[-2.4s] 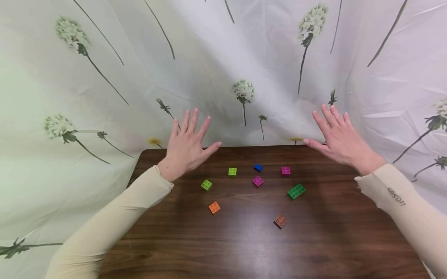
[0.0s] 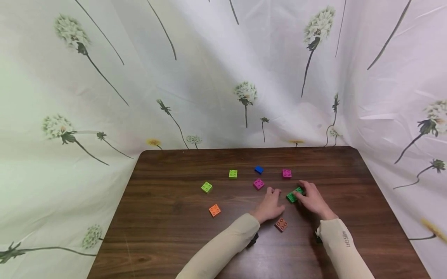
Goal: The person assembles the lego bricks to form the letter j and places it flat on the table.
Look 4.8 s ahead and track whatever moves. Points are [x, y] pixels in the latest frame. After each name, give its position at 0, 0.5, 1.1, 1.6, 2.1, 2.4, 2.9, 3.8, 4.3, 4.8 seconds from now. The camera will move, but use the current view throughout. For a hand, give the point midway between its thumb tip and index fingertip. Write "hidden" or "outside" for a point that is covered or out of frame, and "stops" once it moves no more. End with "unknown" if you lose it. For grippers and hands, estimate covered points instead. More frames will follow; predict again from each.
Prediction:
dark green rectangular lego brick: [295, 195] [289, 195] [283, 196] [279, 197] [273, 198] [270, 198] [262, 202] [255, 210] stops
left hand: [274, 199] [273, 198] [270, 198] [267, 198] [261, 198] [258, 200] [251, 203] [242, 211] stops
right hand: [288, 186] [283, 188] [277, 189] [273, 189] [268, 192] [264, 195] [257, 201] [249, 211] stops

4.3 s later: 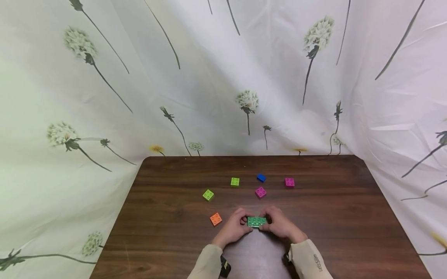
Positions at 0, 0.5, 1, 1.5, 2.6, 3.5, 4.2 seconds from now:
brown square lego brick: [284, 234] [284, 234] [284, 234] [284, 234] [283, 234] [282, 221] [271, 217]
right hand: [251, 223] [251, 221] [272, 219] [274, 232] [274, 235] [270, 222] [258, 217]

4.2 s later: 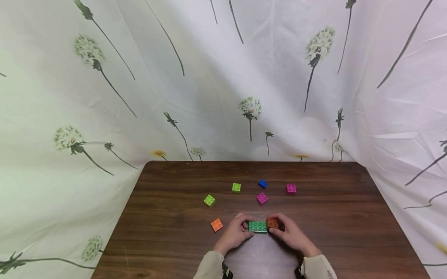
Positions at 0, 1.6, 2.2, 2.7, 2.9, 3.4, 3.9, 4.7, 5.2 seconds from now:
left hand: [245, 227] [245, 228] [245, 228] [245, 227] [245, 227] [220, 219] [211, 226] [212, 225] [219, 219]
right hand: [259, 223] [254, 228] stops

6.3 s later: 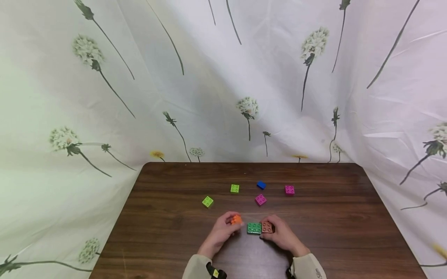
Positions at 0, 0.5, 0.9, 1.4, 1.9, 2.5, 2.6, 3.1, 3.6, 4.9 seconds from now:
orange square lego brick: [236, 220] [240, 223] [244, 225] [246, 226] stops
left hand: [232, 220] [237, 222] [241, 225] [243, 226] [244, 227] [245, 226] [245, 225] [245, 226] [242, 221] [200, 199]

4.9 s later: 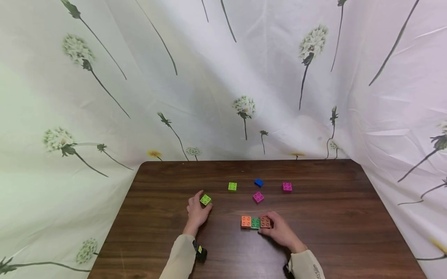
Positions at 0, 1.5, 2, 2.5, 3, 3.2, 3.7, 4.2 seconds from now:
lime green square lego brick: [205, 199] [208, 206] [210, 207] [215, 205] [228, 204] [238, 206] [253, 213] [256, 215]
left hand: [198, 197] [203, 205] [205, 206] [209, 205] [224, 203] [233, 205] [249, 214] [251, 216]

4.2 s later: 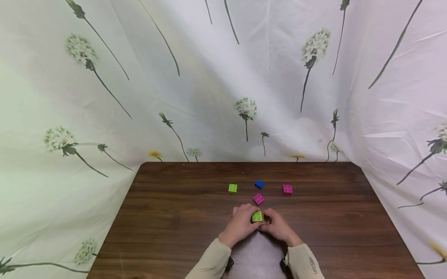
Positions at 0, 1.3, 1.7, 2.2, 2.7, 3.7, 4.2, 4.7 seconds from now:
left hand: [252, 218] [253, 219] [253, 219] [252, 220] [252, 220] [238, 218] stops
right hand: [249, 222] [250, 225] [249, 225] [249, 225] [248, 224] [250, 222] [255, 201] [248, 199]

